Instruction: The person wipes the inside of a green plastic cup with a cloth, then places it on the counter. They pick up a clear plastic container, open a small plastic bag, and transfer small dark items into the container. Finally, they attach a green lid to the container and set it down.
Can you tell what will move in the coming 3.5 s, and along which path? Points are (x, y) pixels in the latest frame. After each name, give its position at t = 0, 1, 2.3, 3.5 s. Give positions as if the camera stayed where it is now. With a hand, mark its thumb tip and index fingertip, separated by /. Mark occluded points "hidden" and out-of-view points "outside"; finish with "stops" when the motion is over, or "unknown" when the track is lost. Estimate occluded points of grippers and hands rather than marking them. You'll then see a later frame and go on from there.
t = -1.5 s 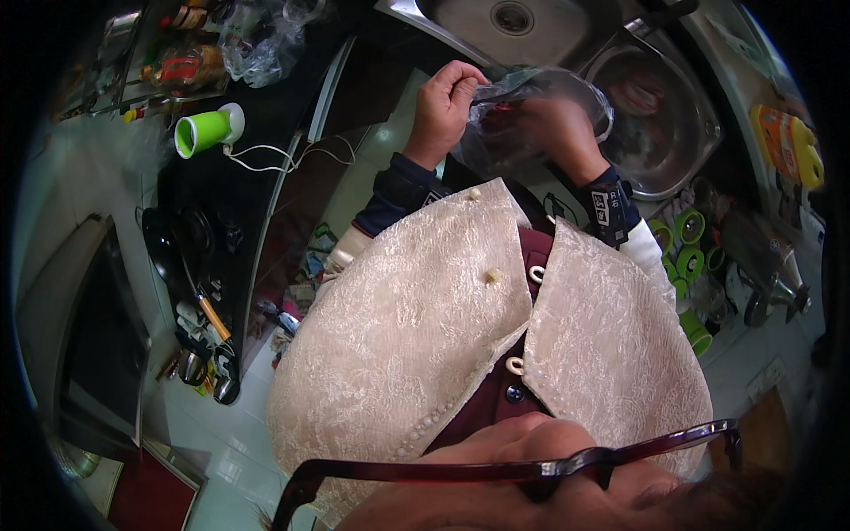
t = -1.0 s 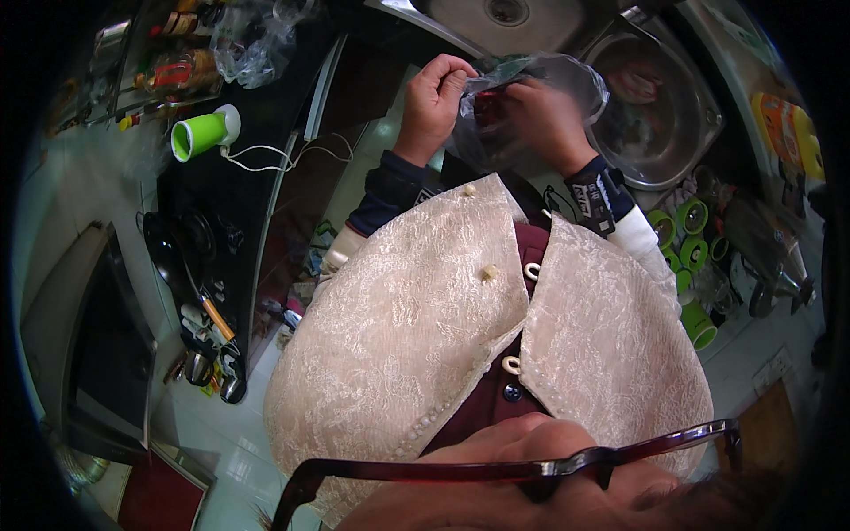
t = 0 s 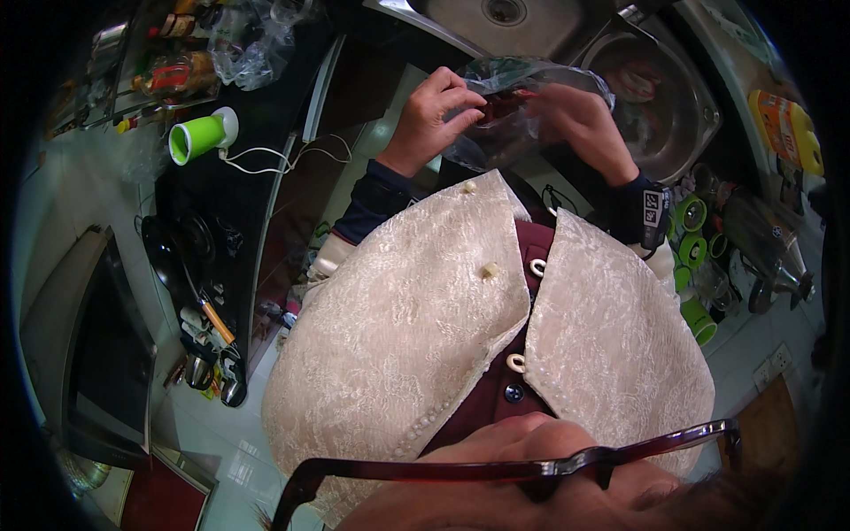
bunch of dried red chilies: hidden hidden (506, 102) (621, 105)
left hand: (478, 115)/(481, 103) (469, 98)/(474, 91) (487, 92)/(485, 83) (441, 99)/(466, 69)
right hand: (546, 105)/(534, 104) (536, 100)/(530, 89) (504, 113)/(486, 105) (603, 97)/(583, 101)

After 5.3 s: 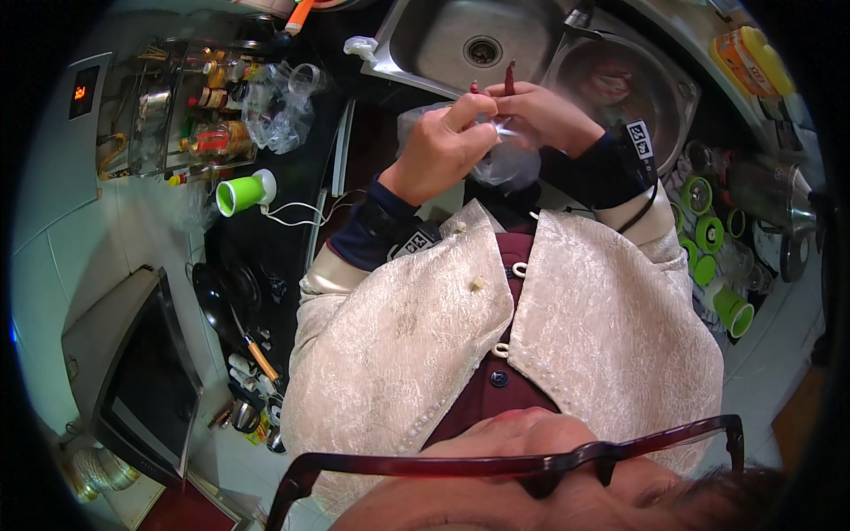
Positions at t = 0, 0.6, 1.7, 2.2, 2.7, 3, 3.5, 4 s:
clear plastic bag: (494, 149) (486, 130) (496, 138) outside hidden hidden hidden hidden
bunch of dried red chilies: (499, 84) (552, 67) (468, 102) (606, 98) (605, 148) (593, 159) (585, 148) (577, 138)
left hand: (494, 141)/(482, 139) (479, 113)/(457, 124) (487, 124)/(481, 118) outside unknown
right hand: (486, 96)/(482, 110) (531, 69)/(519, 86) (472, 107)/(480, 118) (602, 102)/(596, 112) (601, 150)/(589, 156) (588, 162)/(577, 162) (572, 159)/(562, 162) (572, 141)/(564, 146)

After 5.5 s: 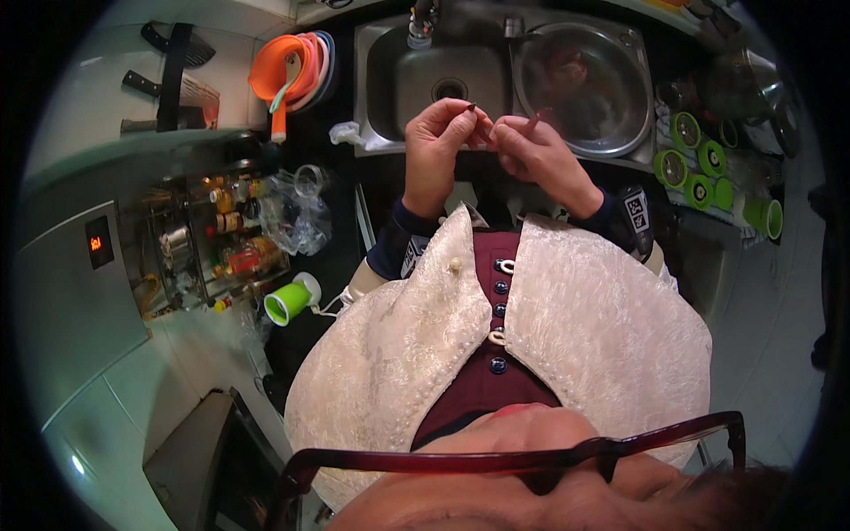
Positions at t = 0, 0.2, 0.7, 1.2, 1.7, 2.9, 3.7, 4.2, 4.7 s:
bunch of dried red chilies: (505, 122) (507, 147) (465, 133) (435, 90) (427, 93) (441, 92) (443, 99) (438, 93) (429, 97)
left hand: (472, 114)/(482, 112) (494, 138)/(502, 134) (455, 131)/(459, 120) (426, 86)/(435, 83) (421, 85)/(426, 88) (430, 81)/(435, 83) (435, 89)/(438, 94) (440, 94)/(443, 90) (420, 83)/(427, 85)
right hand: (494, 133)/(492, 151) (491, 180)/(496, 198) (474, 154)/(481, 157) (440, 83)/(440, 76) (430, 85)/(432, 80) (445, 84)/(443, 90) (451, 93)/(457, 102) (445, 88)/(454, 88) (475, 71)/(471, 79)

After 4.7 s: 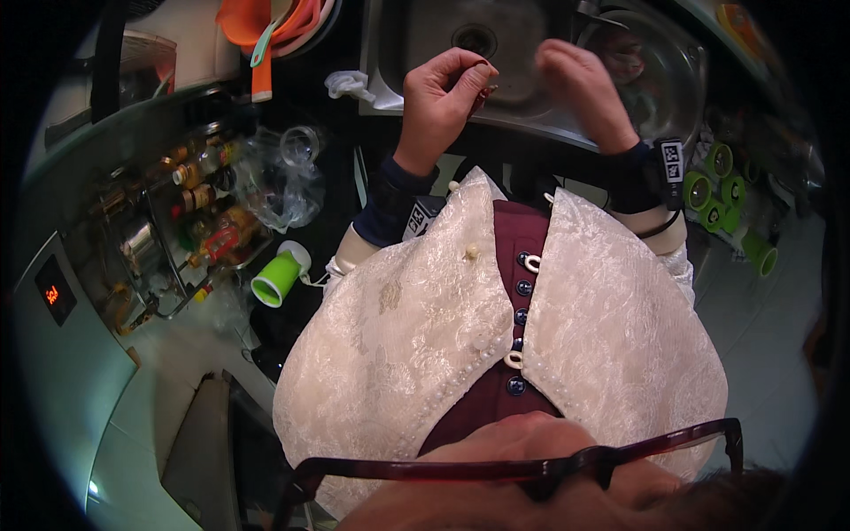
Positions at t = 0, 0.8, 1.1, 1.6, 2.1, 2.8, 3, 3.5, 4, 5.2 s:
bunch of dried red chilies: (487, 82) (499, 84) (495, 91) (518, 80) (498, 82) (496, 83) (489, 85) (470, 85) (545, 72) hidden
left hand: (488, 69)/(495, 72) (498, 86)/(498, 81) (498, 93)/(497, 88) (497, 83)/(498, 84) (523, 91)/(522, 79) (486, 84)/(496, 88) (486, 88)/(494, 92) (464, 88)/(472, 92) (301, 127)/(304, 121) (318, 133)/(285, 119)
right hand: (545, 60)/(538, 68) (506, 86)/(509, 83) (502, 87)/(507, 92) (530, 49)/(521, 69) (523, 47)/(506, 53) (497, 78)/(492, 74) (497, 86)/(492, 82) (477, 84)/(481, 88) (536, 47)/(535, 59) (524, 94)/(520, 91)

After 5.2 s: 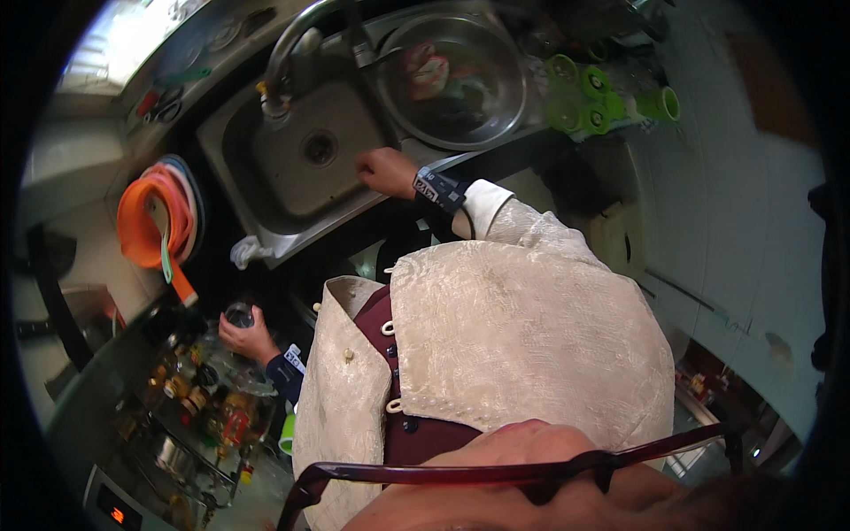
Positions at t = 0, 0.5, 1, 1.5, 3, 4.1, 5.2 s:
bunch of dried red chilies: hidden hidden (362, 204) (326, 197) (338, 199) (334, 198) (326, 213)
clear plastic blender cup: (239, 317) (302, 237) (361, 199) (332, 200) (345, 200) (340, 199) (332, 213)
green blender blade lid: (560, 70) (560, 70) (560, 70) (560, 70) (560, 70) (560, 70) (458, 60)
green blender blade lid: (594, 118) (594, 118) (594, 118) (594, 118) (508, 97) (520, 82) (519, 102)
left hand: (251, 307)/(221, 311) (321, 247)/(282, 213) (397, 247)/(281, 165) (368, 229)/(305, 167) (371, 225)/(321, 171) (366, 224)/(317, 173) (361, 233)/(307, 189)
right hand: (361, 174)/(359, 173) (345, 182)/(337, 190) (378, 142)/(340, 173) (389, 153)/(389, 151) (495, 110)/(524, 84) (540, 84)/(520, 75) (444, 77)/(468, 39)

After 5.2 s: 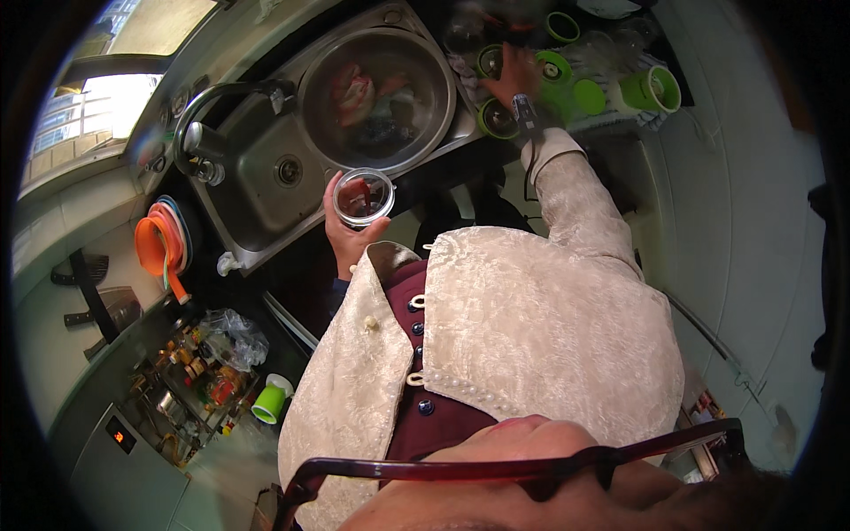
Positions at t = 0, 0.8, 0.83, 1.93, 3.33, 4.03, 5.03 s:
bunch of dried red chilies: (356, 196) (339, 197) (337, 198) (267, 262) (222, 285) (189, 285) (189, 285)
clear plastic blender cup: (363, 196) (350, 197) (348, 198) (286, 258) (228, 281) (198, 281) (198, 281)
green blender blade lid: (493, 61) (486, 74) (485, 74) (347, 142) (371, 112) (369, 118) (275, 226)
left hand: (389, 217)/(339, 173) (393, 214)/(343, 177) (394, 214)/(343, 177) (395, 236)/(313, 200) (262, 253)/(231, 276) (266, 247)/(225, 259) (274, 235)/(254, 223)
right hand: (480, 77)/(502, 40) (474, 92)/(489, 49) (476, 91)/(491, 48) (365, 141)/(328, 88) (380, 94)/(362, 107) (374, 90)/(356, 107) (278, 173)/(275, 175)

